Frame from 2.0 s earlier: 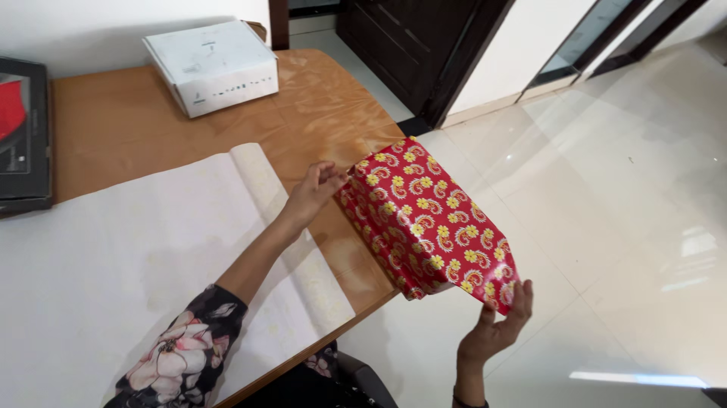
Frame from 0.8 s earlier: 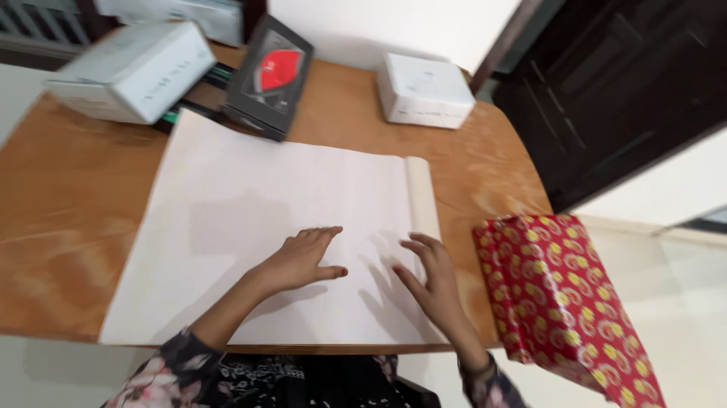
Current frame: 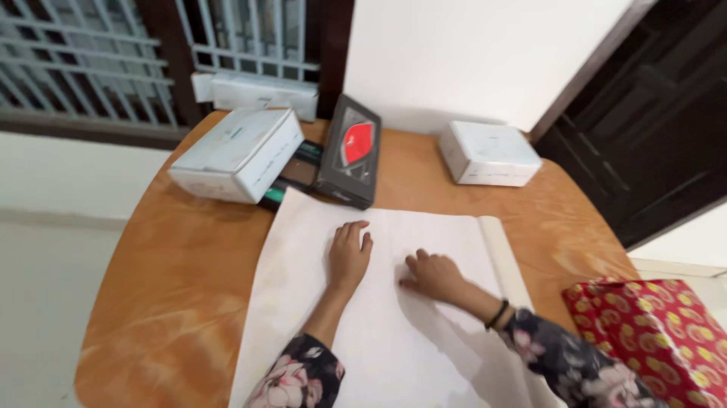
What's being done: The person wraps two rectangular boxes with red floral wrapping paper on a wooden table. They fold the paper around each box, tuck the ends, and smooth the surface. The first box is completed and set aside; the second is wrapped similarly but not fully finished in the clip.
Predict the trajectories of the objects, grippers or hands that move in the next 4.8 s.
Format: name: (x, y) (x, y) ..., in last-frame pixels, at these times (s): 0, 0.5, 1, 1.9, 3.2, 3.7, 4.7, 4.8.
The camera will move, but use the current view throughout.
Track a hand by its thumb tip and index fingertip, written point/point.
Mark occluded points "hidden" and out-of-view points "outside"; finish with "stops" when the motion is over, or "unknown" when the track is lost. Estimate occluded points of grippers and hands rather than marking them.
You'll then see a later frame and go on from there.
flat black box with red graphic: (351, 150) (358, 157) (380, 129) (408, 180) (401, 177) (374, 182) (406, 301) (404, 304)
red floral wrapping paper sheet with white back: (386, 317) (398, 278) (380, 302) (381, 301) (382, 330) stops
left hand: (367, 236)/(365, 226) (305, 218)/(286, 204) (307, 220)/(299, 214) (308, 209)/(303, 223) (386, 247)/(366, 217) (383, 240)/(358, 224) (372, 272)/(360, 266) (385, 277)/(370, 262)
right hand: (402, 283)/(414, 268) (310, 196)/(315, 172) (384, 141)/(409, 121) (365, 160)/(374, 153) (401, 184)/(430, 168) (380, 198)/(403, 180) (440, 285)/(458, 265) (436, 284)/(454, 262)

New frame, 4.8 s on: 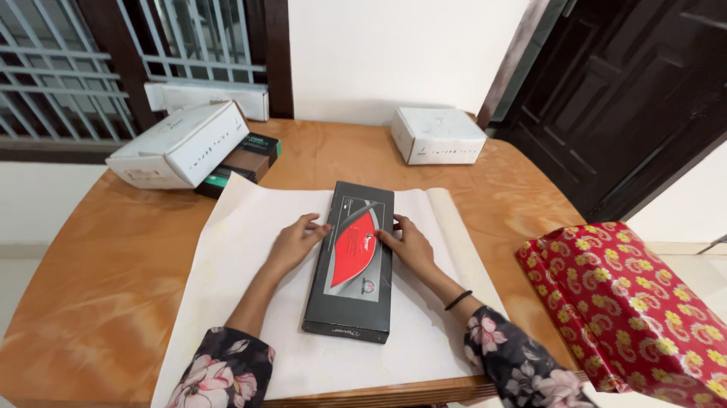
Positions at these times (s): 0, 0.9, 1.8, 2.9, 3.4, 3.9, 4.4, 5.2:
flat black box with red graphic: (353, 258) (358, 270) stops
red floral wrapping paper sheet with white back: (329, 289) (329, 289) (329, 289) (329, 289) (329, 289) (314, 282) (311, 274) (316, 260)
left hand: (328, 226)/(316, 217) (244, 214)/(228, 203) (264, 341)/(212, 335) (254, 347)/(218, 320) (246, 355)/(200, 348) (246, 356)/(215, 340) (294, 336)/(291, 314) (303, 338)/(304, 321)
right hand: (378, 232)/(398, 215) (374, 237)/(380, 224) (366, 254)/(364, 242) (367, 255)/(364, 242) (367, 256)/(363, 243) (367, 256)/(363, 243) (367, 258)/(363, 243) (373, 250)/(386, 227)

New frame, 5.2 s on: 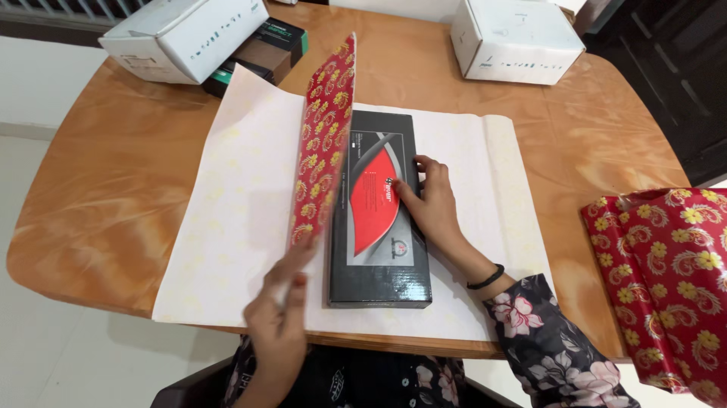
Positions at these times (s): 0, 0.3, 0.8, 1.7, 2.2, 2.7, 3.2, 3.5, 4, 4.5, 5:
flat black box with red graphic: (378, 206) (376, 201) (406, 291) hidden hidden hidden hidden hidden hidden hidden hidden
red floral wrapping paper sheet with white back: (327, 187) (315, 202) (376, 187) (380, 206) (375, 207) (377, 206) (375, 221) (374, 219) (382, 229) (397, 228) (402, 227)
left hand: (297, 278)/(302, 258) (257, 284)/(266, 270) (365, 299)/(384, 256) (406, 325)/(419, 289) (409, 330)/(423, 298) (418, 346)/(434, 319) (425, 194)/(423, 166) (417, 193)/(415, 172) (421, 195)/(414, 181) (425, 197)/(418, 187) (420, 199)/(415, 187)
right hand: (396, 182)/(418, 156) (400, 181)/(414, 162) (394, 191)/(416, 168) (422, 178)/(426, 168) (417, 182)/(424, 161) (417, 183)/(425, 160) (425, 182)/(427, 153) (424, 188)/(426, 159) (454, 216)/(458, 197) (539, 335)/(560, 326) (529, 327)/(555, 314)

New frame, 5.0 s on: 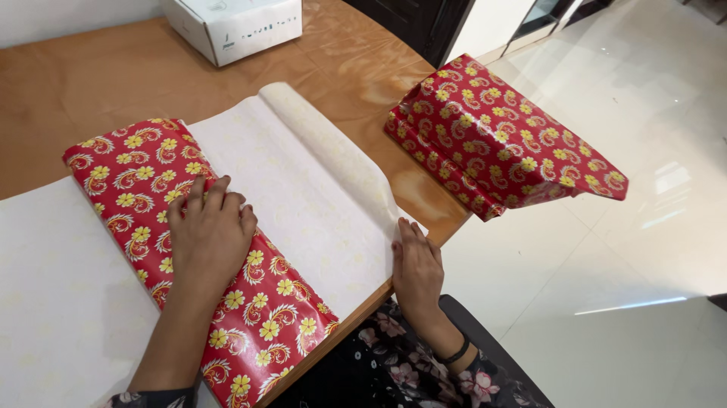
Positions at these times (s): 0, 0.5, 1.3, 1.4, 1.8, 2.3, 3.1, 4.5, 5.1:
red floral wrapping paper sheet with white back: (250, 244) (254, 243) (254, 235) (256, 233) (259, 229) (242, 248) (236, 247) (243, 239) (243, 235)
left hand: (246, 209)/(235, 201) (247, 209)/(238, 203) (245, 209)/(238, 200) (244, 208)/(237, 200) (258, 203)/(259, 186) (185, 346)/(169, 325) (310, 402)/(282, 359) (361, 242)/(333, 221) (351, 245)/(331, 225)
right hand: (396, 242)/(404, 220) (404, 238)/(412, 216) (408, 232)/(405, 217) (407, 232)/(403, 221) (403, 237)/(398, 222) (403, 234)/(397, 223) (402, 235)/(407, 220) (364, 276)/(359, 260) (366, 276)/(384, 238)

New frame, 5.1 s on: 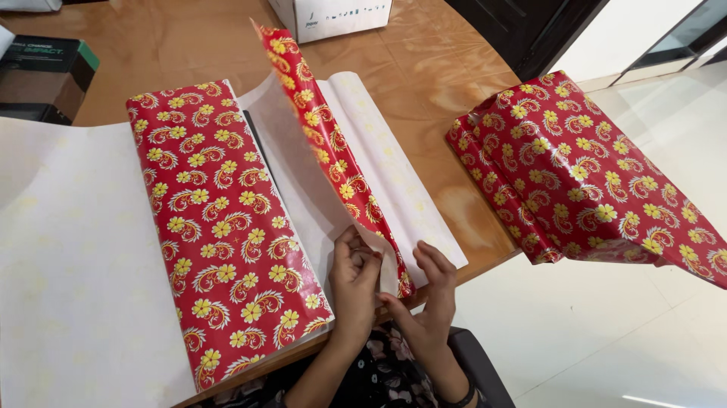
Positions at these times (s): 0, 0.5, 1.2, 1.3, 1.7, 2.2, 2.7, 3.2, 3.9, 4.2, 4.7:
flat black box with red graphic: hidden (248, 152) (248, 152) (248, 152) hidden hidden hidden hidden (279, 275) hidden hidden
red floral wrapping paper sheet with white back: (273, 215) (265, 229) (265, 223) (263, 229) (277, 229) (262, 230) (258, 232) (253, 228) (242, 233) (244, 230) (237, 233)
left hand: (378, 253)/(364, 227) (369, 253)/(376, 248) (328, 337)/(313, 280) (251, 252)/(216, 213) (272, 228)/(243, 183) (272, 233)/(251, 188) (256, 224)/(230, 188) (166, 196)/(124, 185) (221, 223)/(161, 179) (252, 232)/(211, 191) (252, 223)/(210, 185)
right hand: (385, 292)/(414, 258) (369, 303)/(390, 261) (411, 273)/(415, 238) (417, 266)/(416, 237) (405, 262)/(398, 239) (403, 260)/(390, 236) (372, 271)/(378, 241) (304, 191)/(291, 194) (292, 216)/(280, 208) (286, 240)/(273, 214) (303, 317)/(267, 218)

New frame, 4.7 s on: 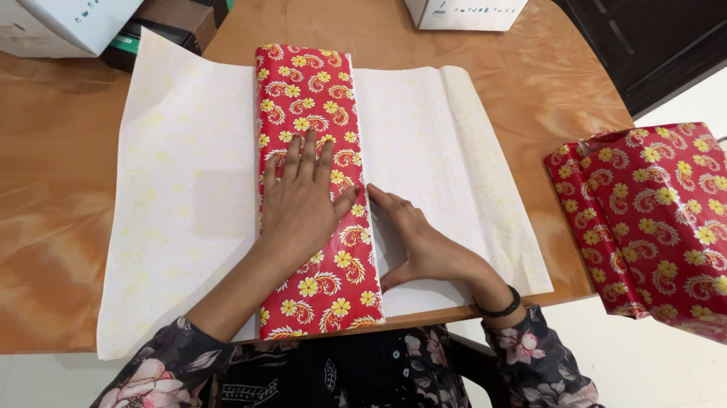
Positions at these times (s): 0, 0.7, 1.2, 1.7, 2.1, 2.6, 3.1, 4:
red floral wrapping paper sheet with white back: (338, 193) (338, 194) (339, 195) (338, 196) (347, 197) (349, 203) (356, 200) (280, 186)
left hand: (353, 188)/(324, 141) (354, 188)/(323, 143) (356, 189)/(326, 142) (358, 191)/(328, 143) (359, 187)/(327, 144) (359, 190)/(330, 147) (349, 187)/(322, 147) (190, 136)/(231, 126)
right hand: (379, 291)/(371, 187) (372, 303)/(371, 194) (375, 300)/(365, 196) (379, 299)/(372, 194) (377, 300)/(373, 216) (533, 267)/(565, 267) (433, 267)/(433, 256) (233, 316)/(245, 311)

